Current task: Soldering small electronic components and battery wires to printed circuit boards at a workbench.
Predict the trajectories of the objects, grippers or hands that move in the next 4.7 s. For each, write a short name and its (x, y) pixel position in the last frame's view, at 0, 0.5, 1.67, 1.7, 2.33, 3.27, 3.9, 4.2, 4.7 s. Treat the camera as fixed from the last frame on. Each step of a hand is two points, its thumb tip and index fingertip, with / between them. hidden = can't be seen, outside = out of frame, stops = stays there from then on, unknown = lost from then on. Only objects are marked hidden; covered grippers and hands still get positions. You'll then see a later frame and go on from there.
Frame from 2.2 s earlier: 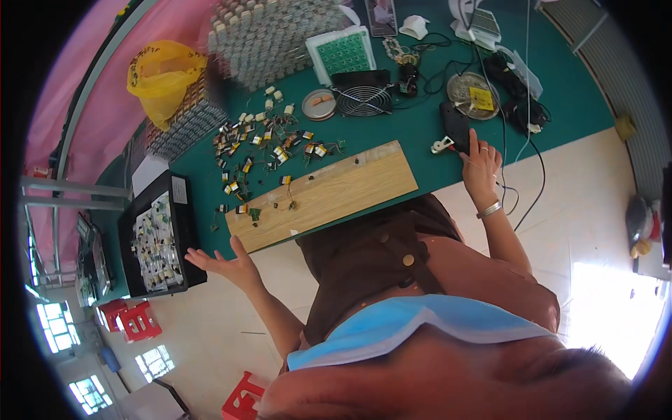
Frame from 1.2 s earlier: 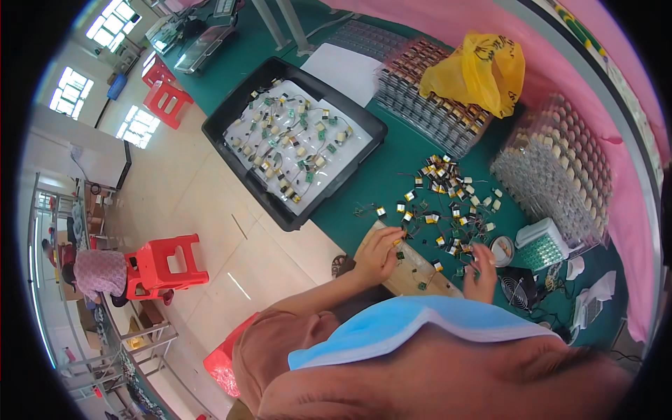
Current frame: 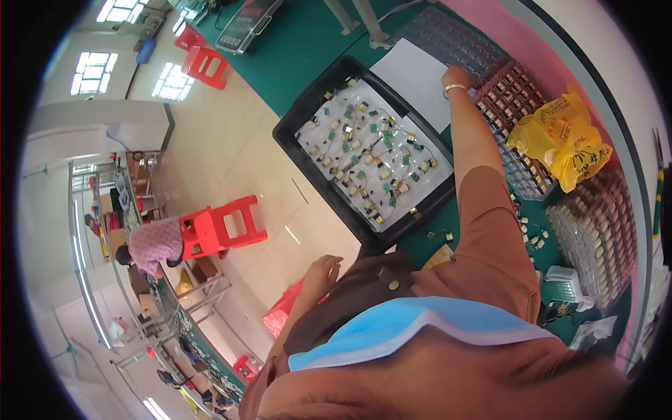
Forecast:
left hand: (338, 266)/(341, 261) (348, 210)/(351, 206) (325, 113)/(326, 114) (319, 120)/(321, 119) (346, 188)/(348, 186) (315, 222)/(300, 213) (394, 128)/(395, 115) (398, 133)/(395, 125) (374, 150)/(369, 129)
right hand: (449, 72)/(451, 70) (444, 73)/(444, 74) (445, 80)/(444, 79) (444, 80)/(444, 79) (442, 78)/(449, 71) (427, 304)/(427, 290) (455, 328)/(452, 324) (456, 348)/(456, 344) (463, 342)/(463, 338)

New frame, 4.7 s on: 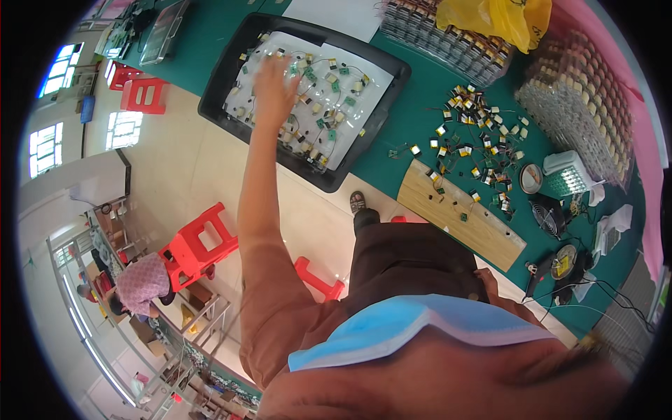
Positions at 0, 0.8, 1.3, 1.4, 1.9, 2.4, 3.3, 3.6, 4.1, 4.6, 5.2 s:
black soldering gun: (540, 273) (540, 273) (540, 273) (540, 273) (540, 273) (540, 273) (531, 267) stops
green circuit board with wired battery: hidden hidden hidden hidden hidden hidden (512, 213) (509, 208) (520, 199) (519, 220) (491, 232)
left hand: (298, 81)/(287, 61) (323, 233)/(317, 231) (335, 200)/(332, 196) (343, 190)/(340, 185) (355, 202)/(356, 198) (471, 209)/(478, 209) (502, 210)/(501, 203) (498, 203)/(502, 196) (521, 201)/(520, 194) (515, 215)/(514, 209) (482, 227)/(485, 221)
right hand: (478, 278)/(476, 273) (490, 290)/(491, 292) (477, 287)/(478, 289) (470, 281)/(471, 282) (510, 287)/(518, 282) (530, 273)/(546, 271) (515, 275)/(517, 257) (507, 273)/(512, 257) (507, 276)/(511, 261) (510, 278)/(515, 262) (511, 274)/(516, 258)

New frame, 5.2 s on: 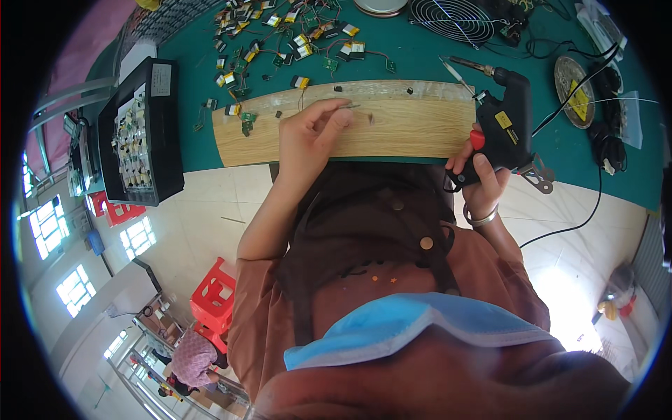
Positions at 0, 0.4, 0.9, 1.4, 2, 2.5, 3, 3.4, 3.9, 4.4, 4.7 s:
black soldering gun: (505, 123) (504, 123) (503, 121) (497, 121) (498, 122) (502, 121) (499, 125) (492, 123) (485, 136) (467, 138) (472, 138)
green circuit board with wired battery: (356, 107) (372, 121) (383, 101) (382, 98) (394, 110) (401, 109) (402, 114) (402, 114) (402, 114) (402, 114) (405, 102)
left hand: (343, 114)/(346, 102) (363, 115)/(363, 114) (375, 94)/(375, 90) (378, 106)/(381, 93) (391, 112)/(381, 95) (372, 101)/(371, 94) (337, 22)/(336, 17) outside (363, 135)/(354, 127) (370, 107)/(370, 96) (379, 85)/(377, 80)
right hand: (479, 157)/(474, 124) (477, 158)/(473, 125) (477, 158)/(473, 130) (471, 159)/(467, 132) (472, 159)/(469, 125) (475, 156)/(472, 128) (474, 162)/(470, 133) (469, 164)/(460, 140) (461, 174)/(456, 150) (444, 177)/(442, 152) (447, 176)/(445, 153)

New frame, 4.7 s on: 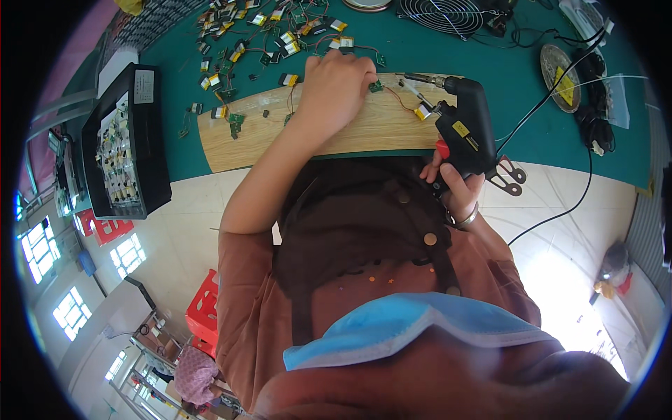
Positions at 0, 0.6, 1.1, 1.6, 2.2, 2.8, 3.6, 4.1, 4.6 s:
black soldering gun: (466, 127) (470, 128) (461, 135) (455, 132) (448, 132) (439, 144) (432, 142) (434, 143) (443, 144)
left hand: (370, 80)/(368, 74) (354, 79)/(353, 74) (360, 113)/(357, 104) (363, 112)/(361, 100) (370, 105)/(367, 101) (364, 100)/(360, 100) stops
right hand: (443, 167)/(440, 144) (446, 168)/(443, 139) (439, 174)/(436, 148) (435, 170)/(431, 148) (431, 170)/(428, 151) (419, 175)/(430, 159) (416, 172)/(430, 151) (418, 174)/(430, 153) (420, 176)/(429, 157)

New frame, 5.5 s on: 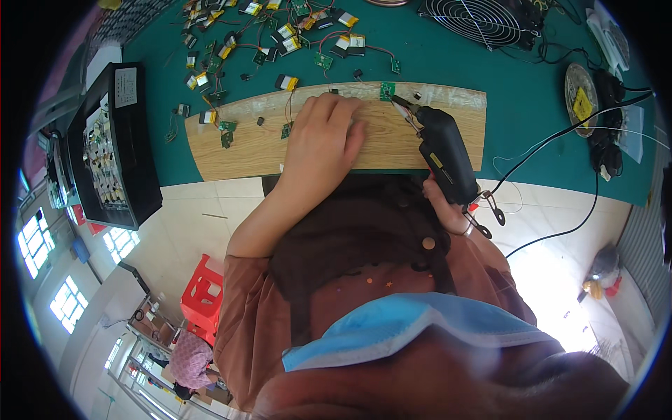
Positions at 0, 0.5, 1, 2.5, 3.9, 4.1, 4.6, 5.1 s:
black soldering gun: (446, 153) (444, 151) (444, 153) (443, 153) (446, 151) (447, 151) (451, 149) (473, 153)
green circuit board with wired battery: (387, 92) (387, 92) (387, 92) (387, 92) (387, 92) (387, 92) (387, 92) (406, 111)
small white component with leads: (350, 127) (346, 132) (346, 127) (357, 109) (356, 111) (356, 112) hidden hidden
left hand: (356, 126)/(357, 107) (349, 111)/(347, 100) (346, 106)/(349, 101) (373, 100)/(368, 98) (372, 100)/(367, 101) (370, 100)/(367, 100) (373, 105)/(366, 104) (381, 94)/(381, 86)
right hand: (420, 187)/(429, 170) (420, 187)/(428, 172) (420, 190)/(428, 173) (420, 188)/(434, 168) (418, 185)/(431, 168) (420, 184)/(430, 170) (422, 182)/(427, 174) (442, 185)/(442, 171)

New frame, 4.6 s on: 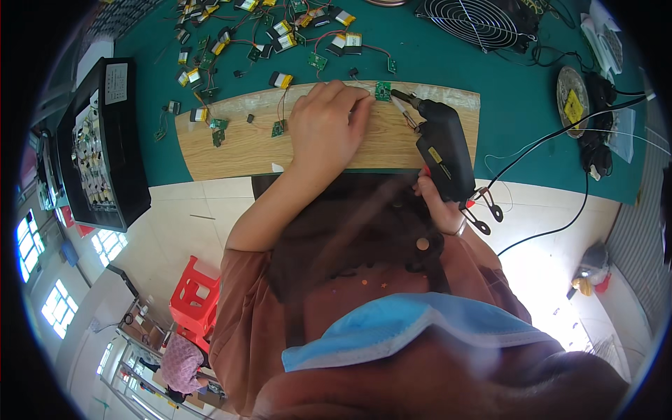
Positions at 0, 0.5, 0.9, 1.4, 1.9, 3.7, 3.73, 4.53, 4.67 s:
black soldering gun: (444, 149) (466, 153) (504, 156) (515, 147) (514, 141) (469, 124) (470, 124) (483, 132) (483, 132)
green circuit board with wired battery: (384, 92) (401, 111) (397, 107) (90, 83) (99, 71) hidden hidden hidden hidden
small white component with leads: hidden hidden hidden (97, 111) (110, 77) hidden hidden hidden hidden
green circuit board with wired battery: (280, 103) (280, 103) (280, 103) (280, 103) (280, 103) (287, 105) (287, 104) (361, 134) (364, 136)
left hand: (368, 104)/(361, 104) (377, 94)/(377, 86) (368, 99)/(365, 89) (60, 97)/(65, 91) (80, 83)/(84, 81) (279, 130)/(294, 116) (279, 123)/(291, 110) (362, 118)/(360, 111) (368, 120)/(364, 113)
right hand: (415, 182)/(419, 174) (435, 184)/(435, 171) (463, 178)/(464, 162) (492, 159)/(485, 137) (487, 153)/(484, 134) (438, 154)/(439, 130) (437, 154)/(439, 130) (451, 157)/(452, 135) (451, 158)/(452, 135)

